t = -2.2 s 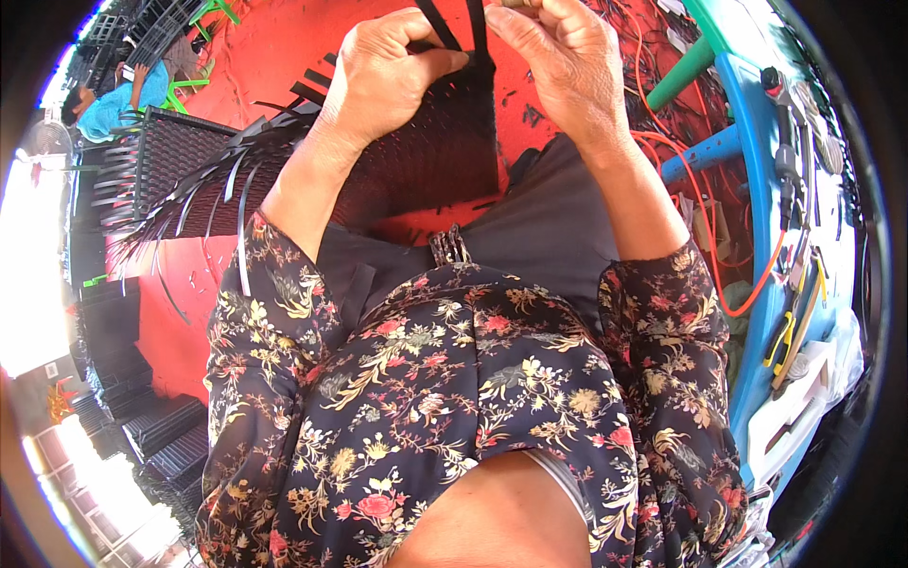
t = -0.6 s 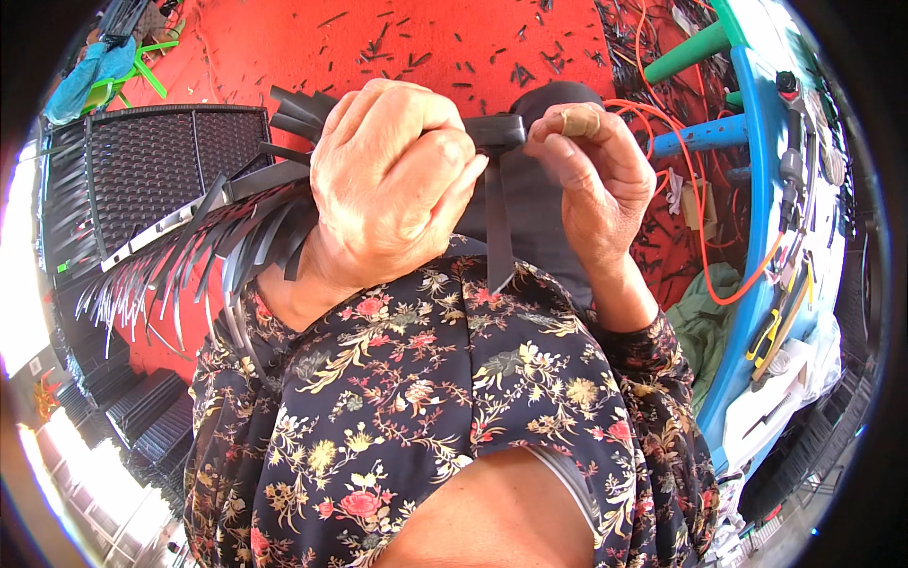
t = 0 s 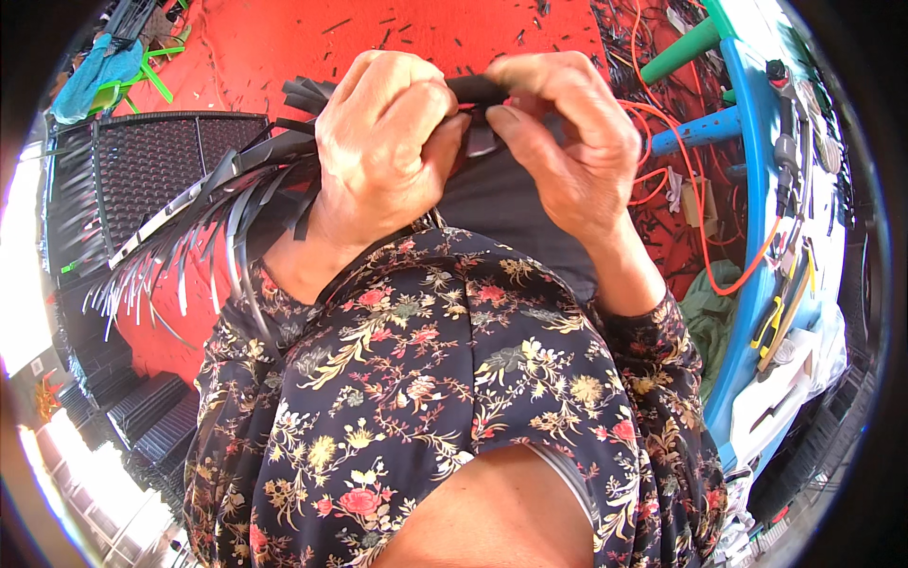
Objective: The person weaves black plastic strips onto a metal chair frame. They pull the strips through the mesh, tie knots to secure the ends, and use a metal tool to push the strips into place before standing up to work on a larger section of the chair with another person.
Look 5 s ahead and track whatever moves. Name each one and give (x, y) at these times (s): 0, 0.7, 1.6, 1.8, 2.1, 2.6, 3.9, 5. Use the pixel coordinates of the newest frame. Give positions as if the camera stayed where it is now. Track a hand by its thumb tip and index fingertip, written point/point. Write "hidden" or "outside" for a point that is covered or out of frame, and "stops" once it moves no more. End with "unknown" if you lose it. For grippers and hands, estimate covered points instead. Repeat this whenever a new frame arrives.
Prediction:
black woven chair frame: (227, 170) (226, 190) (250, 209) (232, 206) (200, 183) (222, 197) (182, 246) (193, 244)
black plastic strip: (480, 121) (486, 163) (499, 196) (479, 192) (481, 204) (495, 209) (478, 218) (460, 173)
left hand: (446, 115)/(443, 106) (448, 131)/(439, 128) (280, 222)/(297, 177) (397, 62)/(402, 63) (429, 139)/(431, 115) (444, 135)/(448, 115) (473, 137)/(473, 124) (444, 125)/(435, 108)
right hand: (498, 116)/(506, 82) (526, 87)/(508, 95) (492, 112)/(487, 85) (469, 111)/(465, 86) (473, 116)/(471, 93) (486, 120)/(487, 88) (485, 124)/(492, 104) (695, 132)/(707, 123)

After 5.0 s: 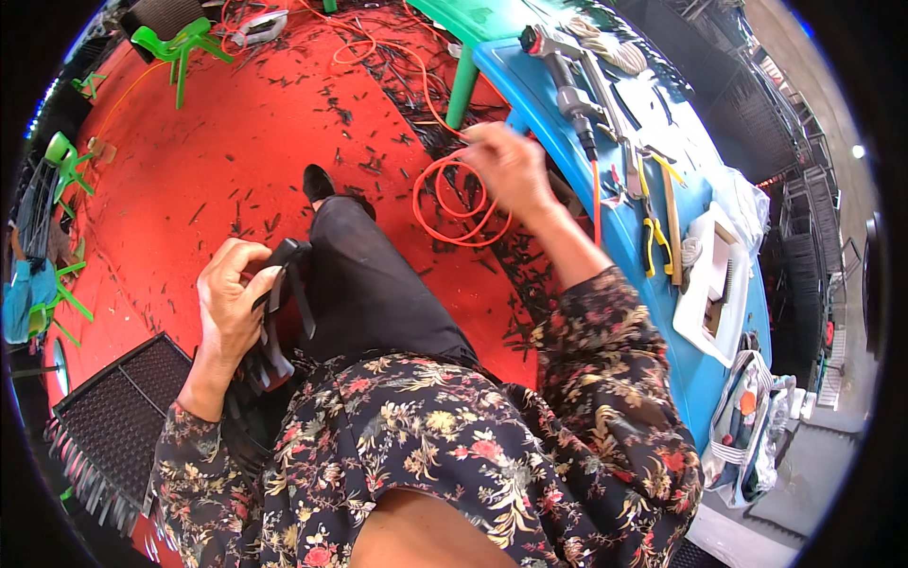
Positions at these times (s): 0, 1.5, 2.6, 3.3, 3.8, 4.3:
black woven chair frame: (159, 398) (168, 380) (174, 364) (175, 376) stops
flat metal weaving tool: hidden (411, 278) (361, 277) (363, 304) (357, 298) (383, 293)
black plastic strip: (301, 295) (321, 303) (318, 304) (317, 322) (328, 327) (341, 329)
left hand: (276, 269)/(266, 261) (273, 277)/(265, 264) (274, 282)/(267, 266) (282, 289)/(271, 275) (283, 284)/(282, 277) (294, 273)/(298, 272)
right hand: (465, 152)/(469, 138) (414, 312)/(392, 254) (374, 292)/(350, 267) (386, 314)/(355, 297) (373, 307)/(347, 294) (418, 314)/(383, 279)

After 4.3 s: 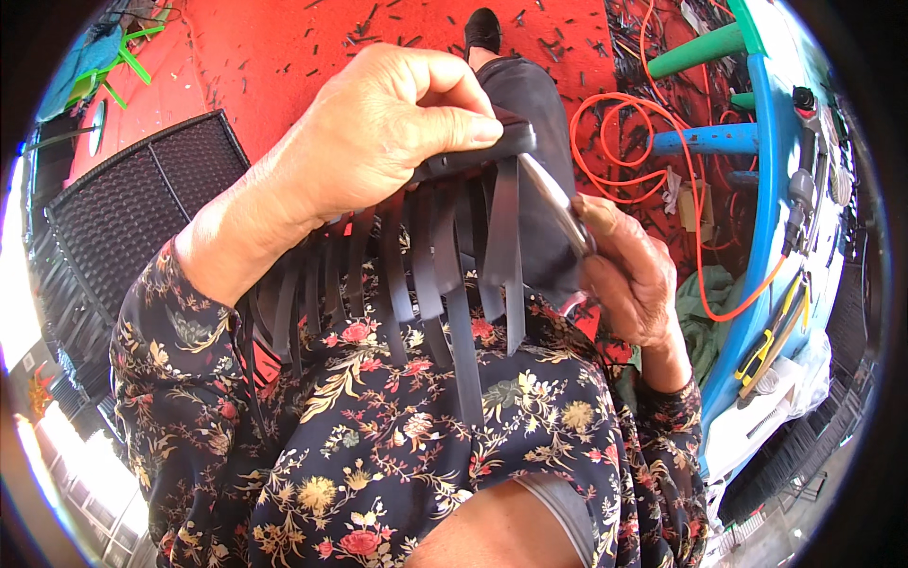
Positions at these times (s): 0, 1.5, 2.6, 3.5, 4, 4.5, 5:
black woven chair frame: (199, 192) (193, 212) (192, 230) (295, 288) (164, 239) stops
flat metal weaving tool: (565, 216) (649, 205) (522, 184) (518, 182) (567, 234) (571, 237) (715, 220)
black plastic strip: (511, 241) (542, 259) (486, 241) (452, 212) (493, 207) (501, 203) (501, 205)
left hand: (488, 126)/(489, 126) (499, 148)/(492, 144) (477, 136)/(476, 115) (450, 103)/(435, 96) (468, 102)/(469, 90) (475, 96)/(462, 98) (475, 90)/(460, 91)
right hand: (585, 266)/(580, 203) (677, 246)/(624, 161) (503, 229)/(534, 170) (500, 219)/(520, 152) (539, 217)/(528, 138) (541, 216)/(537, 125) (720, 233)/(723, 213)

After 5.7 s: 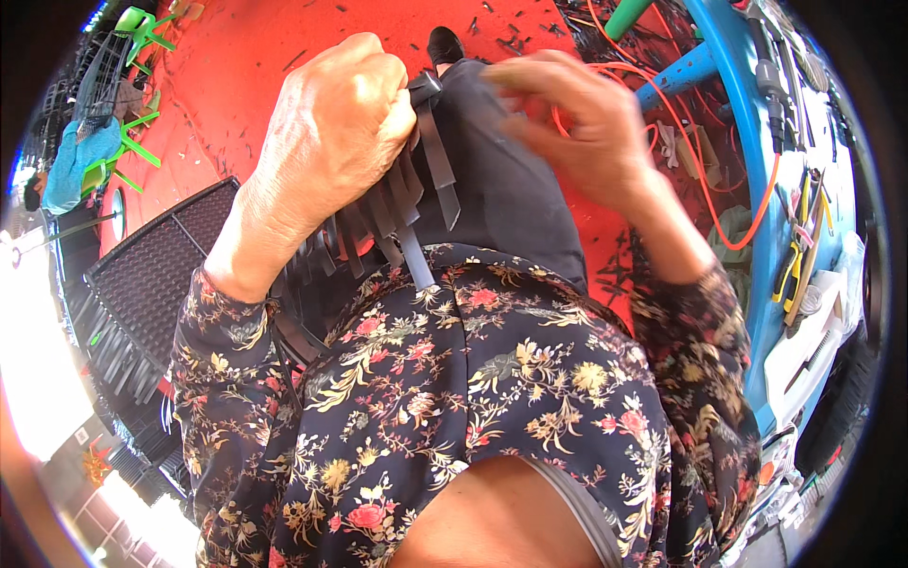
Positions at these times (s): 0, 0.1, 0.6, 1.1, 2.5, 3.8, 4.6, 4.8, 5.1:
black woven chair frame: (191, 256) (191, 251) (197, 246) (199, 247) (200, 240) (264, 207) (266, 248) (271, 262) (275, 262)
black plastic strip: (437, 159) (439, 159) (450, 160) (449, 159) (467, 158) (359, 122) (396, 145) (392, 166) (388, 91)
left hand: (402, 95)/(377, 103) (404, 91)/(382, 99) (404, 89)/(390, 90) (406, 92)/(395, 93) (411, 79)/(404, 85) outside/(308, 10) (379, 58)/(379, 59) (392, 56)/(393, 68) (391, 62)/(397, 73)
right hand: (519, 120)/(505, 74) (452, 126)/(436, 90) (481, 85)/(482, 66) (449, 106)/(446, 83) (452, 91)/(468, 45) (384, 102)/(383, 59) (395, 121)/(401, 73) (397, 103)/(408, 46) (406, 111)/(407, 23)

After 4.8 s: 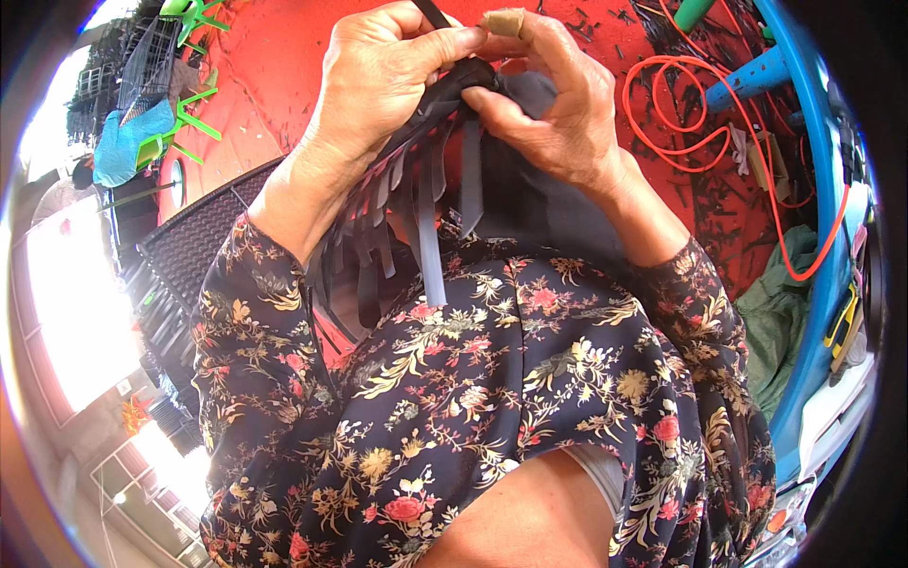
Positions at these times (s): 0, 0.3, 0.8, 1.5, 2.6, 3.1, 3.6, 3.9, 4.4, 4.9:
black woven chair frame: (333, 234) (337, 234) (344, 236) (349, 239) (350, 259) (361, 252) (359, 249) (361, 234) (357, 225) (333, 230)
black plastic strip: (471, 142) (467, 62) (490, 148) (489, 155) (523, 168) (520, 162) (518, 173) (505, 158) (518, 84) (493, 147)
left hand: (470, 26)/(472, 39) (469, 33)/(477, 45) (475, 36)/(483, 46) (465, 41)/(462, 63) (479, 40)/(477, 60) (479, 36)/(475, 58) (474, 40)/(471, 64) (453, 31)/(443, 56) (461, 23)/(455, 42) (459, 86)/(438, 113)
right hand: (478, 75)/(488, 15) (488, 84)/outside (493, 96)/outside (497, 76)/(470, 65) (472, 115)/(457, 76) (473, 93)/(464, 85) (473, 121)/(476, 71) (500, 119)/(503, 57) (517, 65)/(503, 45) (505, 47)/(455, 55)

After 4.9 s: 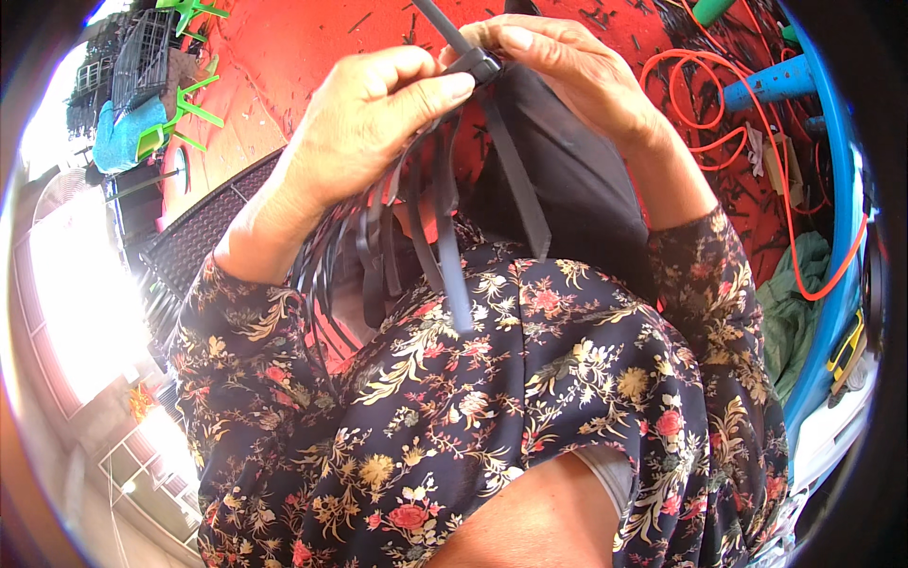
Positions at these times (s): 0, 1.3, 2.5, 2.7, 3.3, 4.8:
black woven chair frame: (340, 227) (343, 246) (355, 259) (348, 261) (346, 266) (356, 252)
black plastic strip: (504, 142) (529, 163) (543, 185) (546, 185) (539, 181) (547, 180)
left hand: (468, 79)/(446, 106) (481, 102)/(478, 118) (486, 130)/(479, 135) (480, 133)/(490, 123) (473, 137)/(475, 127) (492, 121)/(490, 119)
right hand: (515, 39)/(463, 46) (544, 76)/(532, 43) (534, 91)/(496, 81) (534, 89)/(492, 82) (528, 90)/(489, 76) (468, 62)/(480, 64)

